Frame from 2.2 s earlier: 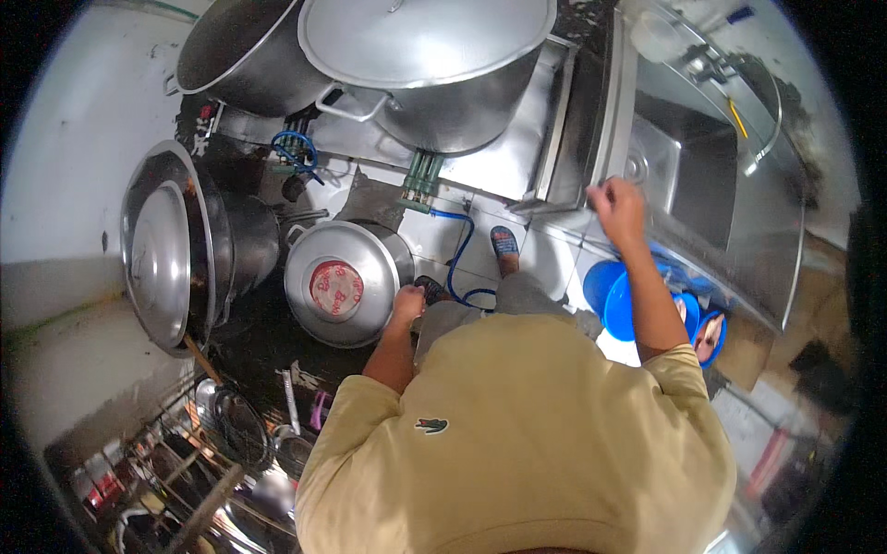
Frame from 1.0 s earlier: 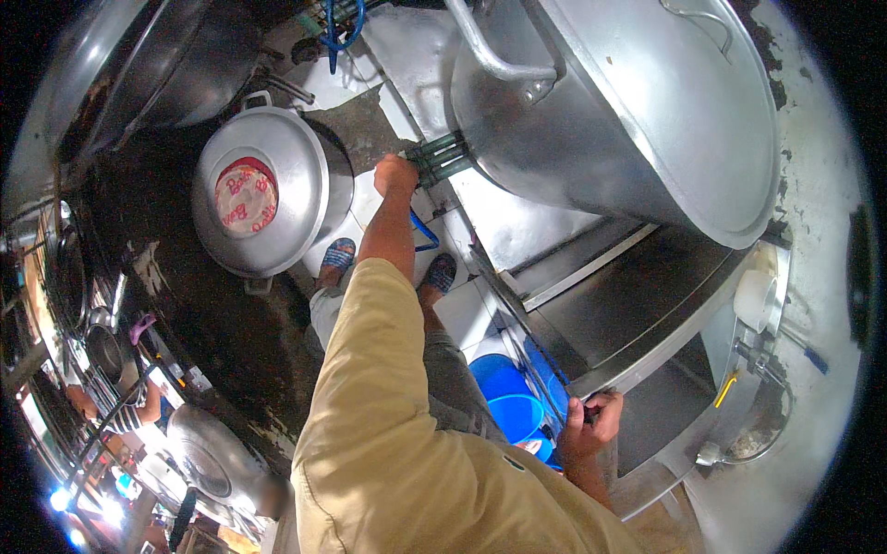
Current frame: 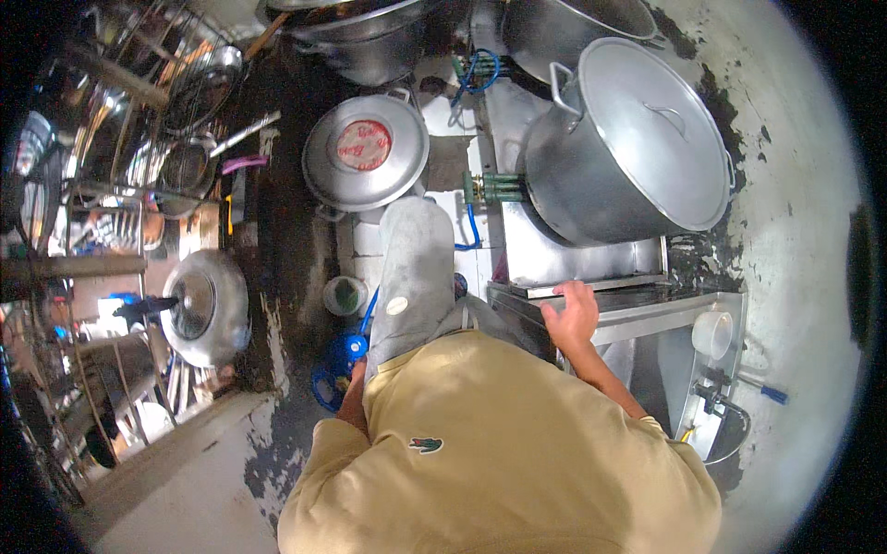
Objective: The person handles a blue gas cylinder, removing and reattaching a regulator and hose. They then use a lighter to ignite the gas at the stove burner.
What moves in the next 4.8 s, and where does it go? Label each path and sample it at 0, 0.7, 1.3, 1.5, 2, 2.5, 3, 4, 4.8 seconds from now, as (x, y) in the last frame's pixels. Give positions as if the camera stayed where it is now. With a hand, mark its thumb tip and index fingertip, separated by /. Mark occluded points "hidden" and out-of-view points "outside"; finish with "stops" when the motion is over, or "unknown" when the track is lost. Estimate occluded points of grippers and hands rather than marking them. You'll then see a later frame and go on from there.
red and white round cloth pot holder: (363, 145) (363, 145) (363, 145) (363, 145) (361, 147) (348, 178) (338, 389) (352, 368) (355, 374)
yellow gas valve handwheel: hidden (345, 383) (351, 394) (364, 383) (361, 385) (357, 387) hidden hidden hidden
left hand: (371, 356)/(373, 363) (395, 382)/(395, 387) (361, 380)/(357, 389) (364, 380)/(362, 386) (395, 441)/(398, 440) (399, 449)/(396, 445) (355, 404)/(355, 402) (369, 385)/(354, 373) (357, 392)/(346, 390)
right hand: (548, 305)/(560, 294) (550, 296)/(563, 295) (559, 303)/(572, 302) (556, 306)/(568, 294) (375, 165)/(379, 154) (361, 182)/(364, 185) (362, 390)/(348, 378) (433, 391)/(433, 382) (432, 389)/(430, 379)

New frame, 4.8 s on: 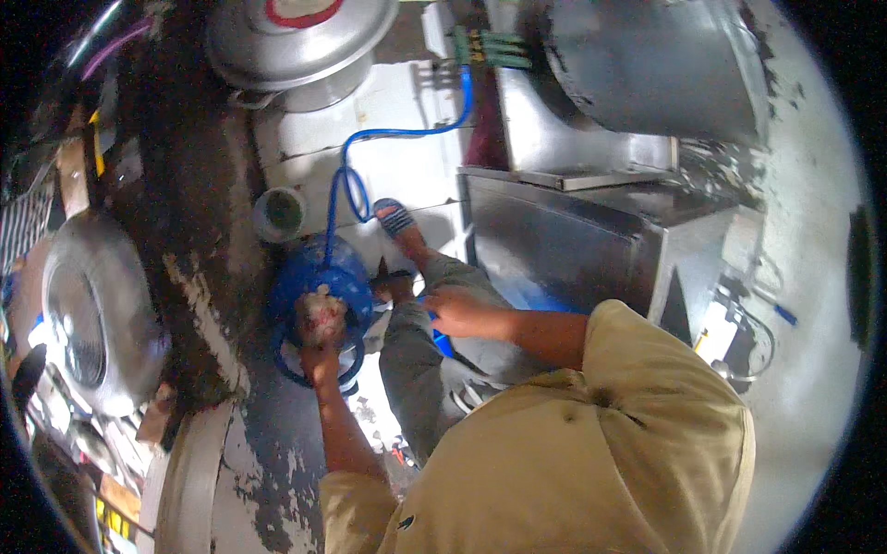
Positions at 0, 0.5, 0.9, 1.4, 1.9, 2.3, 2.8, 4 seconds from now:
red and white round cloth pot holder: (320, 317) (329, 323) (327, 336) (323, 335) (311, 344) (306, 336) (304, 341) (294, 349)
left hand: (328, 340)/(313, 341) (332, 346)/(310, 333) (334, 343)/(313, 330) (310, 328)/(310, 326) stops
right hand: (438, 324)/(432, 309) (444, 323)/(437, 309) (444, 322)/(438, 308) (449, 322)/(443, 304) (448, 323)/(443, 310) (444, 323)/(438, 308) (399, 332)/(375, 316) (377, 344)/(363, 328)

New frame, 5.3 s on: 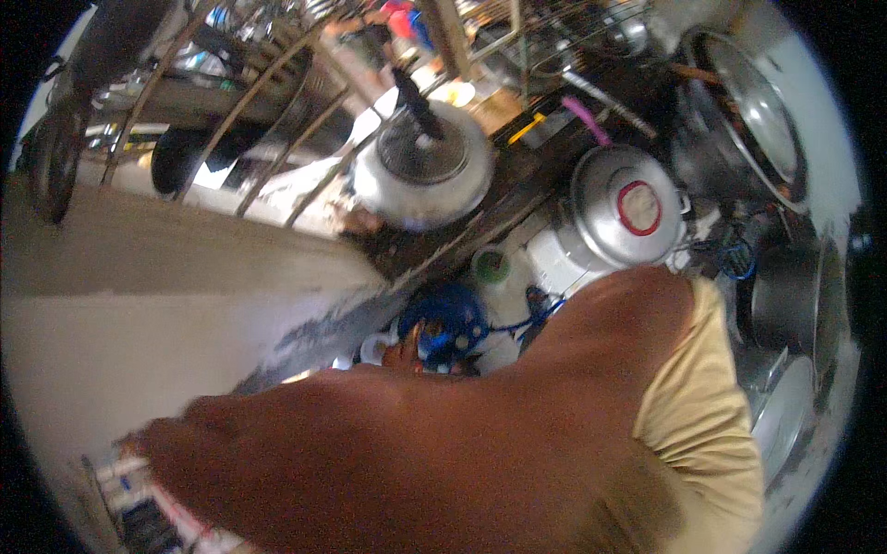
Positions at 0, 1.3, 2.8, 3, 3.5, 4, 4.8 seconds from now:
red and white round cloth pot holder: (405, 352) (483, 311) (457, 335) (460, 330) (465, 321) stops
blue gas regulator with gauge and hose: (459, 345) (493, 330) hidden (477, 337) (466, 336) (482, 330) (473, 319)
left hand: (427, 335)/(422, 325) (486, 343)/(488, 339) (462, 335)/(461, 326) (460, 336)/(460, 327) (455, 338)/(456, 332) (460, 323)/(459, 317) (458, 325)/(460, 318)
right hand: (324, 520)/(245, 468) (464, 305)/(471, 316) (458, 332)/(453, 321) (457, 327)/(453, 317) (459, 319)/(458, 316) stops

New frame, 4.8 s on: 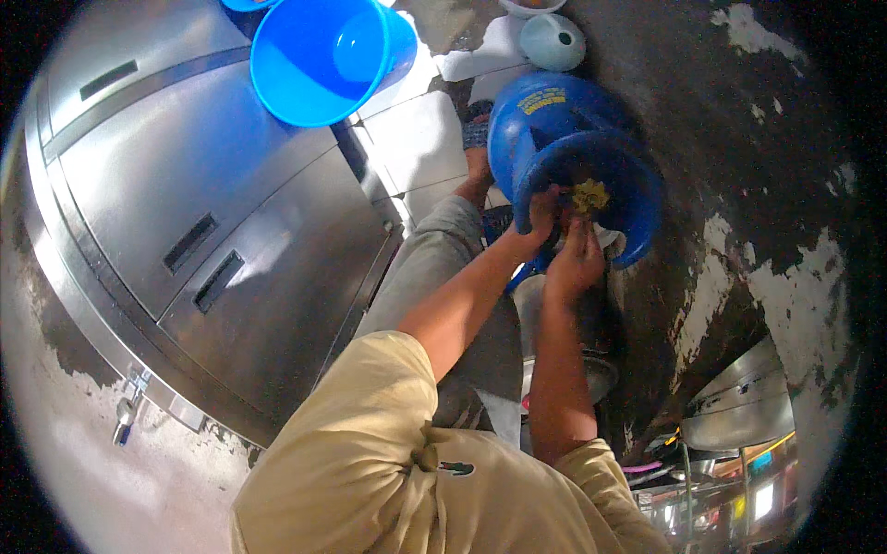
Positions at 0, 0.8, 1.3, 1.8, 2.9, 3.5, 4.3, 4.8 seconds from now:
red and white round cloth pot holder: (574, 222) (573, 237) (570, 225) (574, 226) (574, 233) (573, 228) (564, 228) (562, 243)
blue gas regulator with gauge and hose: (559, 226) (554, 225) (549, 234) (559, 242) (554, 238) (550, 238) (543, 237) (551, 226)
left hand: (559, 193)/(565, 190) (554, 208)/(561, 204) (548, 203)/(555, 196) (556, 221)/(556, 199) (567, 256)/(556, 199) (550, 206)/(567, 196) (557, 218)/(564, 193) (555, 227)/(552, 190)
right hand: (579, 221)/(583, 216) (576, 237)/(579, 227) (580, 223)/(577, 215) (580, 210)/(573, 205) (591, 210)/(568, 206) (583, 215)/(574, 212) stops

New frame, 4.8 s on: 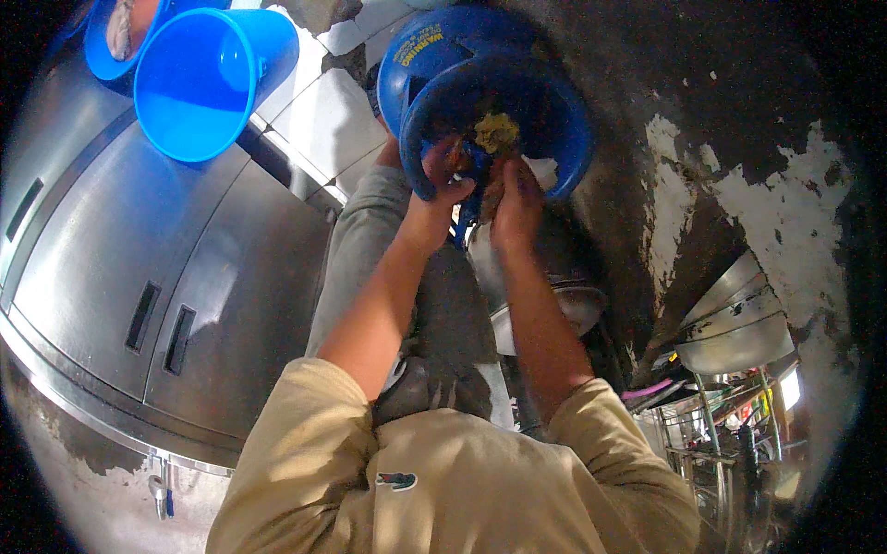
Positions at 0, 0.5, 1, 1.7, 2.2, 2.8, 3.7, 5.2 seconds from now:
red and white round cloth pot holder: (492, 187) (494, 167) (495, 175) (490, 187) (492, 192) (498, 193) (488, 187) (475, 165)
blue gas regulator with gauge and hose: (468, 176) (478, 196) (466, 190) stops
left hand: (472, 176)/(459, 136) (469, 197)/(463, 156) (447, 150)/(474, 140) (460, 172)/(468, 152) (462, 161)/(474, 145) (477, 200)/(466, 170) (435, 169)/(457, 155) (469, 205)/(473, 202)
right hand: (505, 161)/(495, 155) (509, 144)/(490, 143) (497, 154)/(487, 151) (496, 167)/(497, 159) (512, 187)/(509, 174) (513, 183)/(509, 167) (503, 156)/(488, 157) (496, 153)/(486, 155)

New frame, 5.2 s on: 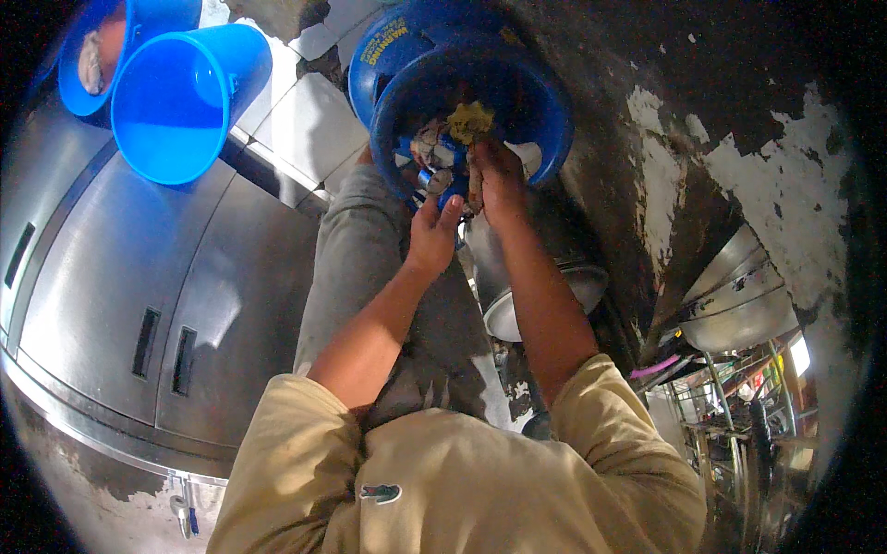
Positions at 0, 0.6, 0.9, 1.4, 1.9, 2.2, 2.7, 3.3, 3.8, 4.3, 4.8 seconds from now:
red and white round cloth pot holder: (455, 155) (431, 143) (466, 161) (439, 146) (442, 149) (434, 145) (489, 166) (474, 160) (434, 148) (429, 152) (480, 166)
right hand: (475, 141)/(465, 144) (479, 135)/(466, 138) (485, 145)/(471, 143) (487, 139)/(471, 139) (491, 139)/(474, 142) (483, 132)/(464, 142) (494, 148)/(483, 145) (489, 141)/(477, 138) (488, 128)/(474, 132) (479, 142)/(469, 140) (494, 143)/(481, 144)

